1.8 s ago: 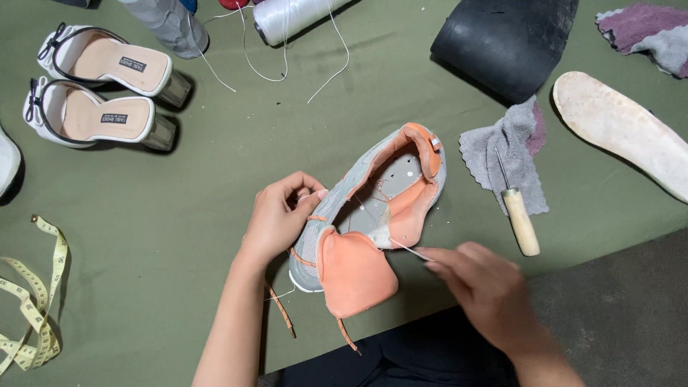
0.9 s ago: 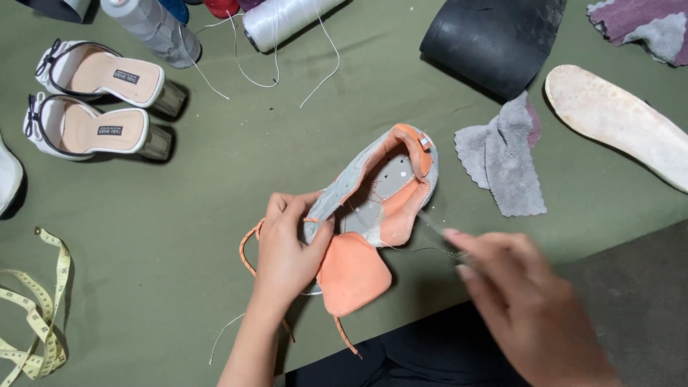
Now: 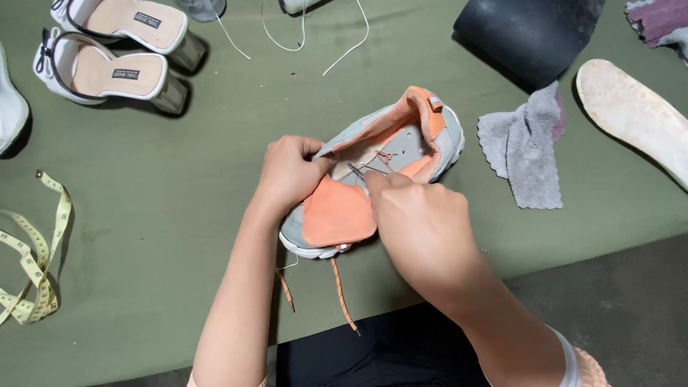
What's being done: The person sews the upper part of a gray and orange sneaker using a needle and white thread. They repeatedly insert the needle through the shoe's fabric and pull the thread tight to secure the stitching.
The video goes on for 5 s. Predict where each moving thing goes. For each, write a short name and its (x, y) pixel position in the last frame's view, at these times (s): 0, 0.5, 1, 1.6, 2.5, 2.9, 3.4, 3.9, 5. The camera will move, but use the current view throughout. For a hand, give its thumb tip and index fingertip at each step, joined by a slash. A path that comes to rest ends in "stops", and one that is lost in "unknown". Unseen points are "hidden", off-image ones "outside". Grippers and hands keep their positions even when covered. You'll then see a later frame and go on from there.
gray and orange sneaker: (368, 174) (367, 172) (373, 178) (375, 182) (403, 194) (429, 218) (437, 232) (417, 196) (408, 180)
white sewing thread: (288, 264) (288, 264) (288, 264) (288, 264) (225, 285) (241, 271) (245, 259) (245, 258) (235, 266)
left hand: (323, 163)/(331, 165) (323, 163)/(307, 170) (322, 170)/(326, 177) (321, 173)/(331, 172) (346, 200)/(342, 188) (361, 235)/(372, 225) (366, 238)/(376, 224) (361, 236)/(374, 217) (339, 193)/(352, 180)
right hand: (411, 194)/(399, 215) (416, 204)/(394, 207) (390, 201)/(379, 182) (398, 214)/(377, 196) (404, 230)/(395, 219) (431, 292)/(424, 285) (458, 328)/(455, 324) unknown

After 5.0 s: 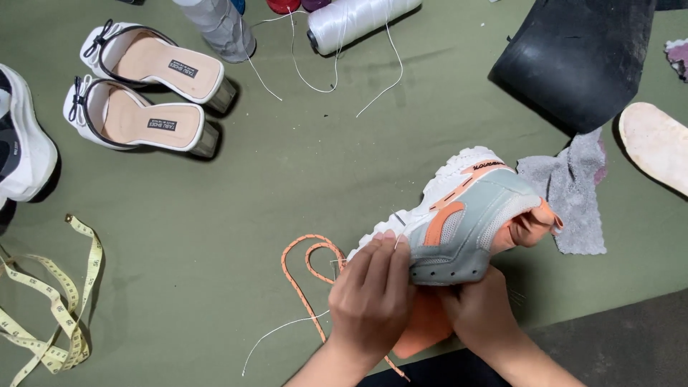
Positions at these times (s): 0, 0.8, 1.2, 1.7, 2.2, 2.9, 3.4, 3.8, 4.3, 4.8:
gray and orange sneaker: (451, 234) (445, 245) (445, 243) (448, 236) (462, 245) (470, 243) (472, 244) (474, 248) (480, 266) (488, 271)
wooden-handled stitching awl: (400, 219) (399, 224) (399, 225) (396, 222) (417, 231) (418, 237) hidden hidden hidden hidden
white sewing thread: (279, 328) (327, 311) (391, 221) (271, 341) (288, 335) stops
left hand: (392, 261)/(403, 244) (376, 229)/(373, 243) (383, 225)/(381, 230) (379, 237)/(381, 248) (403, 283)/(419, 276) (421, 272)/(424, 277) (412, 265)/(420, 275) (411, 262)/(416, 271) (422, 279)/(428, 286) (432, 282)/(434, 295)
right hand: (440, 279)/(440, 288) (440, 282)/(451, 283) (440, 282)/(452, 291) (440, 280)/(454, 284) (435, 288)/(439, 275) (443, 291)/(434, 271) (449, 289)/(446, 289) (453, 284)/(454, 290) (475, 305)/(478, 303) (485, 310)/(481, 319)

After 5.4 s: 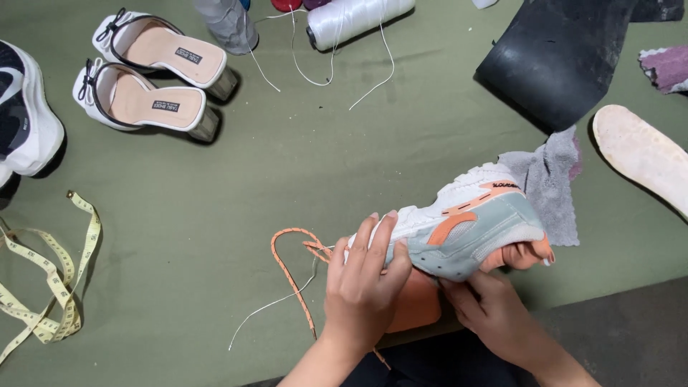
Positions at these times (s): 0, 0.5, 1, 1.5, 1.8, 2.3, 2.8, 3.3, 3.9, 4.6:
gray and orange sneaker: (454, 231) (412, 203) (413, 206) (413, 205) (413, 204) (423, 211) stops
wooden-handled stitching awl: hidden (407, 220) (407, 226) (428, 237) (443, 246) (436, 242) (439, 245) (415, 222) (422, 231) (431, 208)
white sewing thread: (271, 303) (271, 303) (271, 303) (271, 303) (271, 303) (271, 303) (271, 303) (271, 303) (271, 303) (414, 217)
left hand: (386, 246)/(397, 251) (370, 211)/(359, 197) (365, 207)/(359, 203) (366, 206)/(361, 200) (368, 206)/(361, 198) (384, 214)/(376, 219) (385, 194)/(379, 215) (379, 195)/(375, 218) (357, 199)/(372, 220) (376, 204)/(386, 216)
right hand: (449, 279)/(453, 299) (403, 219)/(402, 221) (412, 232)/(402, 213) (428, 242)/(408, 218) (442, 252)/(418, 226) (440, 250)/(417, 221) (441, 249)/(415, 223) (428, 251)/(421, 221) (433, 255)/(424, 223) (451, 215)/(463, 228)

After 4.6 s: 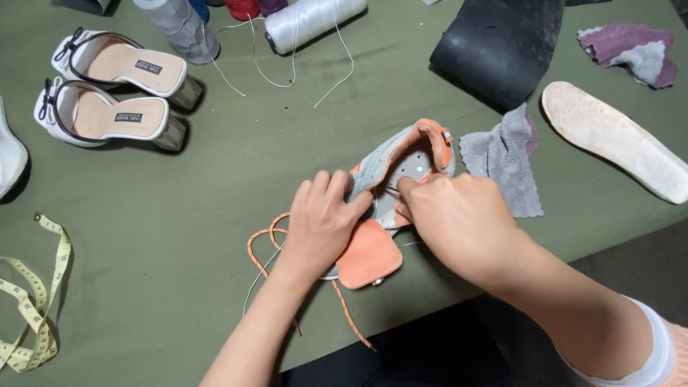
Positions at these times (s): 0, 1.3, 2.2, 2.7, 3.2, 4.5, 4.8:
gray and orange sneaker: (383, 196) (382, 195) (383, 196) (382, 194) (382, 197) (311, 175) (309, 175)
wooden-handled stitching awl: (396, 193) (394, 198) (392, 198) (383, 199) (526, 178) (412, 175) (412, 175)
white sewing thread: (378, 202) (374, 206) (374, 199) (369, 198) (366, 193) (267, 166) (279, 162)
left hand: (342, 195)/(353, 205) (363, 192)/(344, 204) (361, 199)/(347, 206) (364, 200)/(349, 206) (347, 193)/(340, 206) (289, 164)/(286, 170) (284, 162)/(279, 176)
right hand: (415, 198)/(428, 209) (402, 204)/(409, 205) (402, 205)/(410, 205) (397, 198)/(408, 204) (509, 184)/(511, 168) (290, 168)/(296, 169) (321, 174)/(317, 163)

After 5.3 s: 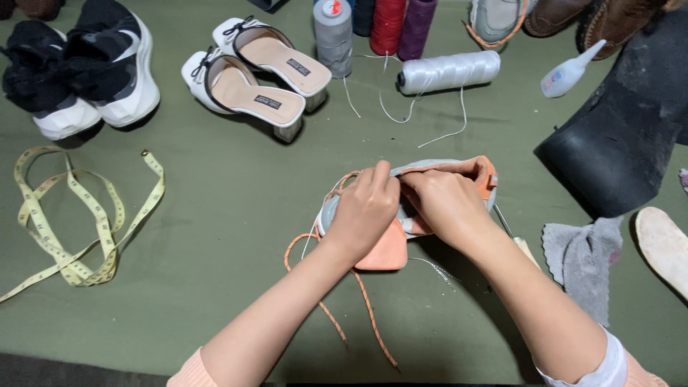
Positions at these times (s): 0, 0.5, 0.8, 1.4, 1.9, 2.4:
left hand: (379, 183)/(383, 196) (378, 182)/(384, 197) (377, 183)/(380, 196) (383, 186)/(377, 192) (384, 187)/(381, 191) (389, 200)/(384, 201)
right hand: (414, 206)/(413, 197) (418, 199)/(418, 200) (407, 192)/(413, 189) (413, 193)/(417, 197) stops

